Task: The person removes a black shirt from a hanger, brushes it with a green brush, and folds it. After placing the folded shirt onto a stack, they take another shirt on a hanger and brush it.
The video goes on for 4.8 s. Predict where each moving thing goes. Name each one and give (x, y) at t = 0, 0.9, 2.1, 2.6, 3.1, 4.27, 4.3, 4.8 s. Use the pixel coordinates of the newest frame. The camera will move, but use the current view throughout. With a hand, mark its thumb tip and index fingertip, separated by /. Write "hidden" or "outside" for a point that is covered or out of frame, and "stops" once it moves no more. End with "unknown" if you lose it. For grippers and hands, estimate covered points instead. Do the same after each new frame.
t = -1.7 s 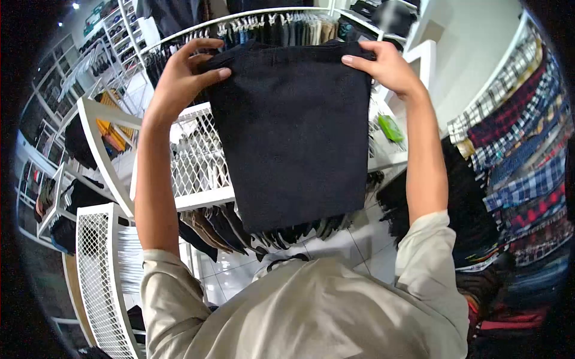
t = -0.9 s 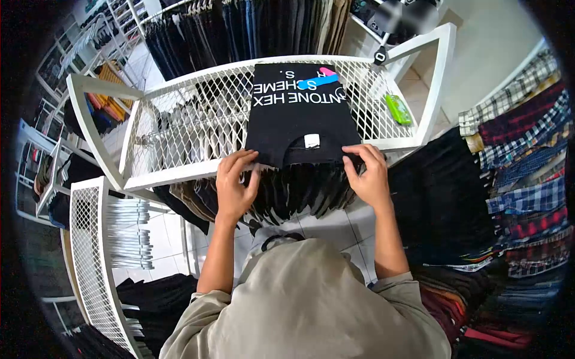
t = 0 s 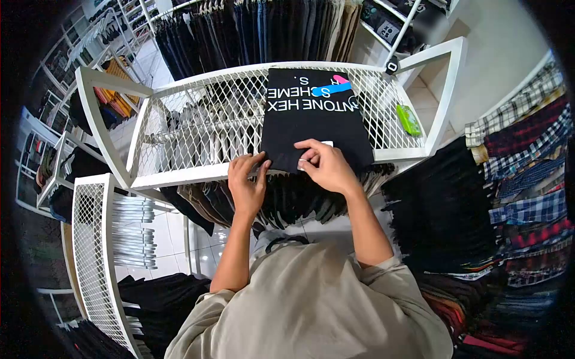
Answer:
folded black T-shirt with white lettering: (314, 117) (315, 120) (306, 132) (319, 125) (340, 143) (322, 191) (322, 191) (319, 183)
left hand: (267, 163)/(262, 156) (274, 174)/(278, 158) (242, 119)/(232, 111) (296, 180)/(292, 176) (290, 165)/(275, 162) (306, 219)/(284, 200) (306, 218)/(284, 200) (336, 218)/(291, 193)
right hand: (304, 164)/(299, 148) (362, 159)/(373, 156) (320, 184)/(332, 178) (389, 129)/(403, 124) (374, 179)/(377, 167) (361, 166)/(345, 157) (360, 166)/(344, 158) (365, 163)/(340, 151)

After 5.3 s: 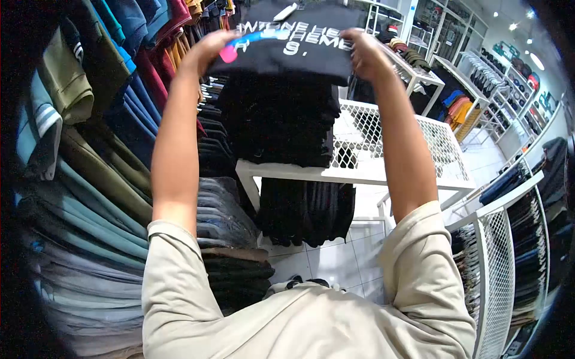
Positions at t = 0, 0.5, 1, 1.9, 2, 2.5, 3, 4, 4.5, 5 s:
folded black T-shirt with white lettering: (287, 36) (270, 72) (270, 72) (270, 72) (270, 72) (270, 72) hidden hidden hidden hidden
black T-shirt on white hanger: hidden hidden (342, 198) (351, 208) (353, 210) (395, 254) (469, 330) (487, 352) (483, 342) (470, 340)
left hand: (243, 32)/(243, 39) (228, 90)/(224, 81) (331, 210)/(331, 206) (338, 211)/(341, 201) (340, 213)/(344, 203) (402, 233)/(406, 212) (473, 322)/(482, 313) (502, 346)/(501, 335) (500, 329)/(495, 324) (487, 328)/(484, 320)
right hand: (340, 31)/(343, 42) (302, 86)/(320, 74) (341, 199)/(343, 196) (359, 202)/(364, 200) (362, 210)/(367, 209) (411, 273)/(415, 281) (475, 352)/(472, 352) unknown

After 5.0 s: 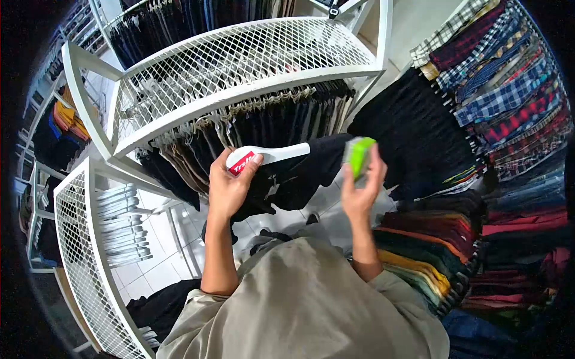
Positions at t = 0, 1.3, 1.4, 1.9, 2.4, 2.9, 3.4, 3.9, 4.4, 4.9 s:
black T-shirt on white hanger: (279, 178) (283, 181) (279, 183) (290, 186) (269, 170) (269, 167) (267, 168) (271, 168) (274, 176) (317, 198)
green brush: (359, 156) (367, 150) (370, 150) (371, 145) (371, 133) (360, 128) (337, 142) (343, 143) (367, 144) (374, 195)
left hand: (261, 156)/(251, 160) (256, 165)/(244, 167) (260, 173)/(245, 173) (255, 195)/(272, 167) (261, 196)/(285, 180) (261, 193)/(289, 182) (261, 196)/(287, 182) (264, 197)/(287, 182) (265, 203)/(288, 186) (344, 186)/(338, 162)
right hand: (345, 166)/(373, 144) (361, 153)/(382, 141) (365, 156)/(386, 143) (368, 152)/(385, 133) (375, 141)/(384, 123) (363, 136)/(369, 116) (340, 157)/(342, 134) (345, 158)/(352, 136) (366, 154)/(377, 137) (370, 227)/(373, 180)

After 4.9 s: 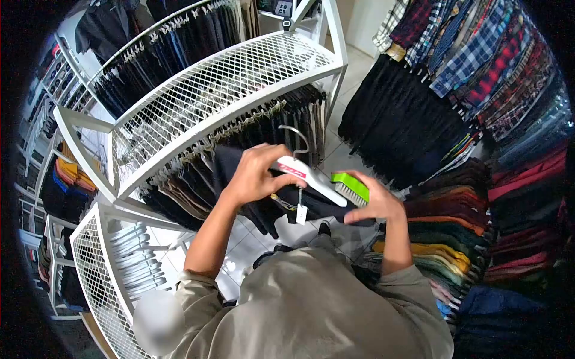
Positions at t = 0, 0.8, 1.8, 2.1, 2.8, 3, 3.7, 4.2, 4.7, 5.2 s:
black T-shirt on white hanger: (283, 199) (303, 184) (249, 196) (253, 192) (259, 205) (247, 190) (237, 194) (236, 195) (246, 188) (236, 191)
green brush: (350, 188) (345, 154) (294, 165) (349, 145) (291, 163) (336, 135) (307, 143) (300, 158) (287, 161) (297, 124)
left hand: (301, 183)/(291, 163) (302, 145)/(301, 144) (229, 170)/(237, 176) (225, 178)/(227, 182) (238, 211)/(254, 182) (244, 217)/(254, 193) (244, 213)/(258, 202) (240, 215)/(256, 199) (196, 158)/(206, 167) (195, 156)/(205, 168)
right hand: (344, 217)/(337, 172) (338, 161)/(359, 133) (287, 173)/(310, 140) (341, 147)/(360, 131) (289, 175)/(292, 142) (332, 138)/(340, 121) (302, 152)/(303, 128) (297, 167)/(298, 145) (283, 168)/(294, 150) (291, 134)/(310, 109)

